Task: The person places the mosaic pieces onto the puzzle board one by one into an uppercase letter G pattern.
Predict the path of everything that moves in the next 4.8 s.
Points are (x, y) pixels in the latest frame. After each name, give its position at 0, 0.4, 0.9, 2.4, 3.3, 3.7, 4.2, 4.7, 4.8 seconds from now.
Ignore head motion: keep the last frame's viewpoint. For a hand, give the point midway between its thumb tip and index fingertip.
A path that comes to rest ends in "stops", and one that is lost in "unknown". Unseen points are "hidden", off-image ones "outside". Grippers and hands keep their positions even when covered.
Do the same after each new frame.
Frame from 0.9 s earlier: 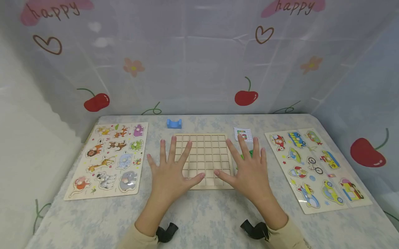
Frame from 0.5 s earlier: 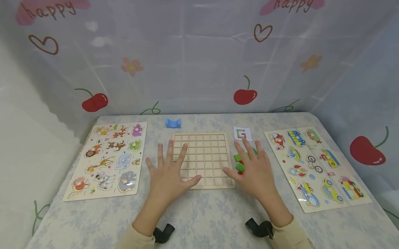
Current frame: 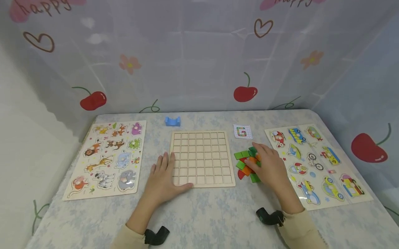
dark green quarter-circle tile: (252, 149) (252, 149) (252, 149) (254, 144) (254, 145) (254, 144) (255, 144) (228, 139) (218, 139)
right hand: (251, 152) (257, 151) (254, 150) (254, 145) (255, 146) (255, 146) (255, 145) (228, 141) (218, 141)

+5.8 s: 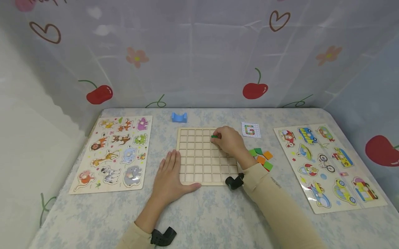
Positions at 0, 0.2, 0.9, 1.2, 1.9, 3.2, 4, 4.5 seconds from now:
orange square tile: (267, 155) (267, 155) (267, 155) (267, 155) (267, 155) (221, 140) (207, 138) (206, 138)
right hand: (213, 139) (212, 140) (215, 141) (226, 142) (270, 153) (222, 141) (207, 137) (206, 139)

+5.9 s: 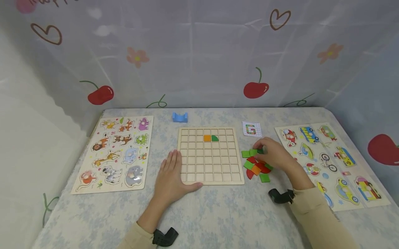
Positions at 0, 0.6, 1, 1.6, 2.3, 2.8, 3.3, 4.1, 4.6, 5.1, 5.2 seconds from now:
light green square tile: (253, 152) (238, 140) (208, 138) (201, 138) stops
dark green quarter-circle tile: (260, 151) (260, 151) (260, 151) (260, 151) (260, 151) (260, 151) (259, 150) (257, 149) (250, 145) (216, 137) (209, 137)
right hand: (255, 153) (239, 140) (210, 137) (201, 136) (200, 138) (215, 141) (256, 147) (255, 150) (250, 145) (218, 138) (211, 138)

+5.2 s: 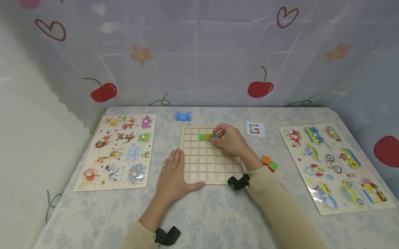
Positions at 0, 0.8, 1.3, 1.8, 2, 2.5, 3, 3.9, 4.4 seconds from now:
dark green quarter-circle tile: (213, 136) (196, 135) stops
light green square tile: (248, 154) (248, 154) (248, 154) (248, 154) (248, 154) (249, 154) (250, 153) (229, 145) (203, 144)
right hand: (214, 137) (196, 136) (196, 137) (199, 138) (208, 138) (241, 149) (249, 154) (228, 145) (203, 144)

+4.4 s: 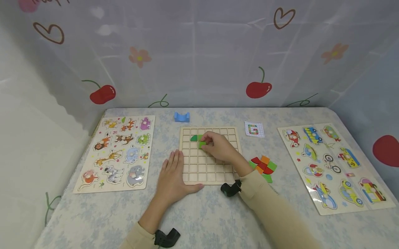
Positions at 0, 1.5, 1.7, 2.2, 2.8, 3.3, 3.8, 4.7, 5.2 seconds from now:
light green square tile: (202, 145) (194, 145) stops
orange square tile: (265, 160) (265, 160) (265, 160) (265, 160) (265, 159) (262, 154) (227, 152) (195, 151) (194, 150)
right hand: (202, 144) (199, 148) (210, 148) (249, 155) (265, 160) (260, 153) (227, 151) (195, 151) (194, 150)

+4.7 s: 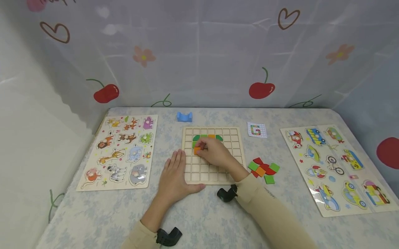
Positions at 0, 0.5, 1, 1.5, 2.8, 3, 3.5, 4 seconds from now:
light green square tile: (253, 166) (253, 166) (253, 166) (253, 166) (254, 166) (253, 161) (229, 159) (207, 157)
right hand: (197, 150) (196, 149) (196, 151) (203, 156) (252, 166) (250, 162) (228, 159) (206, 158)

